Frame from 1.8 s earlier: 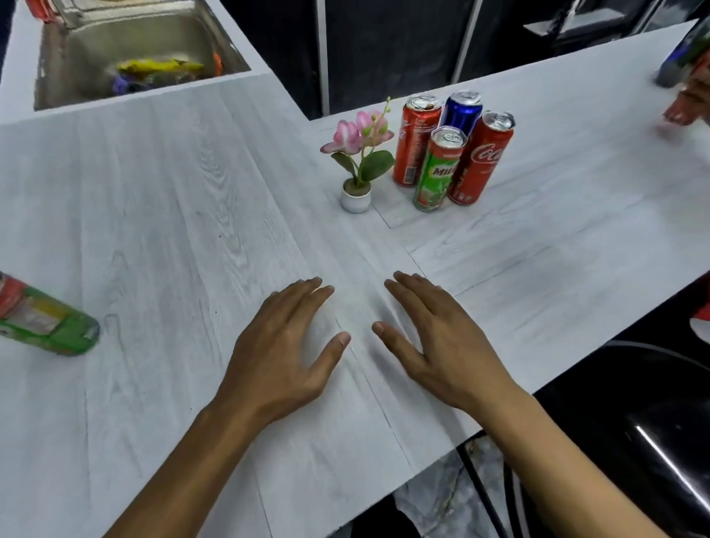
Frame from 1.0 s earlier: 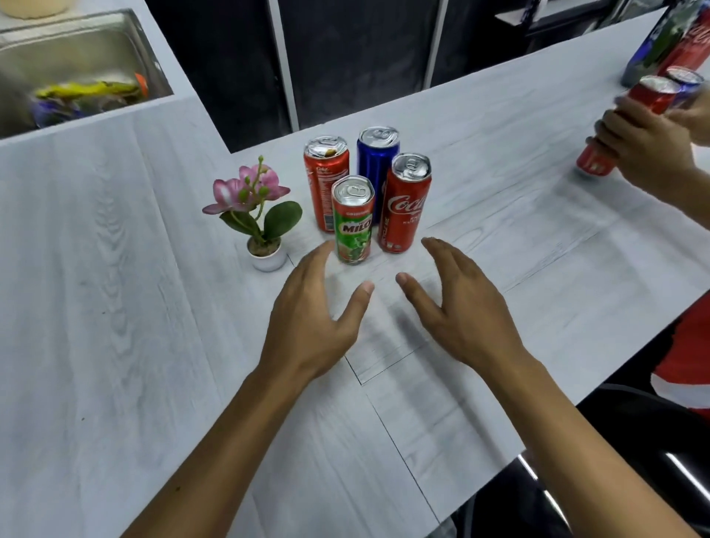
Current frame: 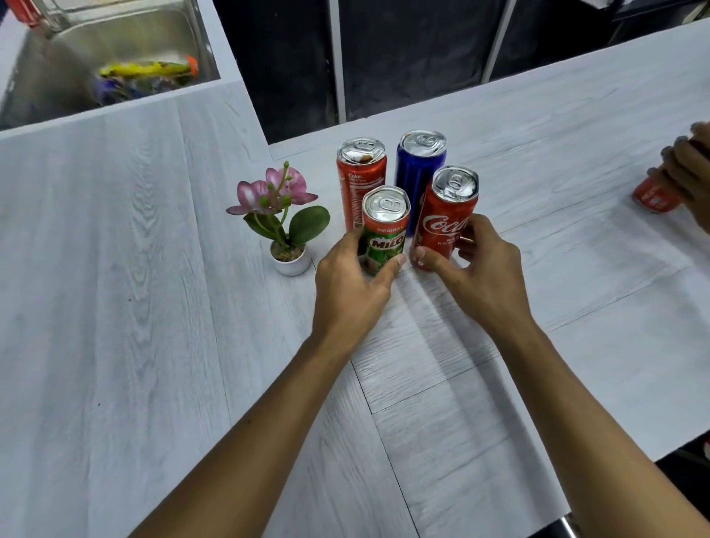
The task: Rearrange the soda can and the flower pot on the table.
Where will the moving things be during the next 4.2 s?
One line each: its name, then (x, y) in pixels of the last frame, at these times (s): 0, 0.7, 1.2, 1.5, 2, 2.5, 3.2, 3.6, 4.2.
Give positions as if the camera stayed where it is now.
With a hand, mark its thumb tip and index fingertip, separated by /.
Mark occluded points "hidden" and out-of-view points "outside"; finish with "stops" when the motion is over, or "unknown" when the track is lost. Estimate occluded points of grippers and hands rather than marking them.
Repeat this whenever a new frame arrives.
green Milo can: (384, 230) (305, 285) (117, 352) outside outside outside outside outside outside
red Coca-Cola can: (445, 217) (378, 275) (197, 336) (87, 361) (12, 358) (25, 349) (36, 343) (35, 345) (37, 355)
left hand: (405, 254)/(373, 224) (324, 318)/(288, 275) (127, 392)/(96, 350) (6, 417)/outside outside outside outside outside outside
right hand: (417, 250)/(454, 213) (344, 321)/(391, 267) (154, 396)/(209, 324) (31, 430)/(102, 349) outside/(25, 354) outside/(35, 346) outside/(47, 338) outside/(46, 338) (44, 435)/(107, 359)

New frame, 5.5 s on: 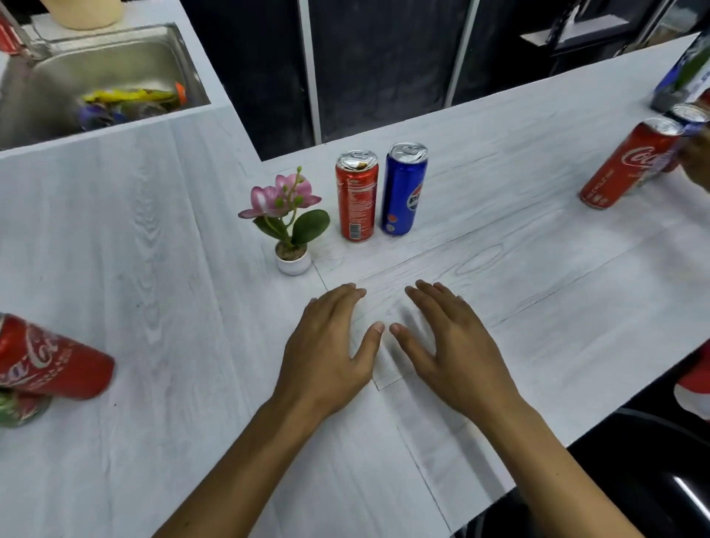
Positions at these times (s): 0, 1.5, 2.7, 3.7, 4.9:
red Coca-Cola can with stained lid: (356, 196) (363, 194) (185, 309) (112, 315) (112, 321)
blue Pepsi can: (403, 190) (406, 193) (268, 293) (184, 292) (182, 296)
left hand: (384, 320)/(364, 279) (384, 205)/(342, 186) (209, 330)/(146, 296) (136, 328)/(66, 315) (137, 330)/(71, 319)
right hand: (396, 327)/(412, 288) (391, 211)/(415, 187) (242, 333)/(277, 279) (156, 328)/(191, 284) (157, 334)/(198, 288)

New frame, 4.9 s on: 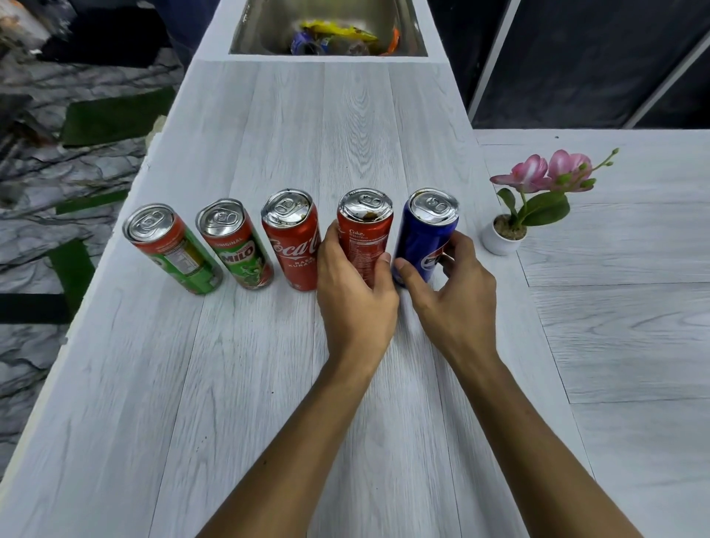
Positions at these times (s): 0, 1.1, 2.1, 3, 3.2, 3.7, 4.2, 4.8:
small white pot with pink orchid: (526, 211) (526, 211) (526, 211) (528, 207) (532, 208) (565, 226) (558, 264) (415, 312)
left hand: (385, 251)/(335, 220) (460, 344)/(448, 299) (522, 371)/(503, 308) (518, 377)/(499, 321) (521, 374)/(502, 318) (542, 374)/(526, 308) (505, 411)/(496, 332) (340, 460)/(343, 376)
right hand: (399, 261)/(438, 233) (465, 347)/(475, 303) (526, 280)/(552, 242) (497, 242)/(516, 225) (501, 242)/(521, 226) (527, 261)/(547, 243) (516, 298)/(542, 277) (380, 347)/(414, 311)

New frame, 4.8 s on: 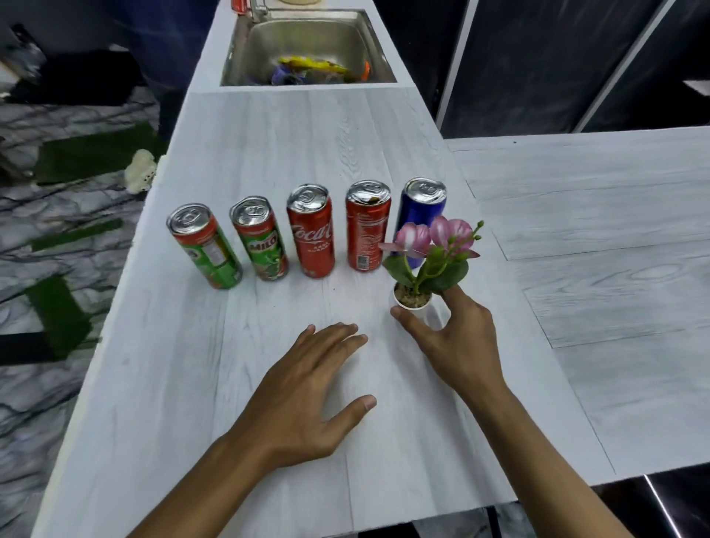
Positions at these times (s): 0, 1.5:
small white pot with pink orchid: (422, 272) (311, 280)
left hand: (374, 397)/(367, 333) (291, 441)/(287, 370)
right hand: (395, 307)/(419, 278) (297, 318)/(325, 295)

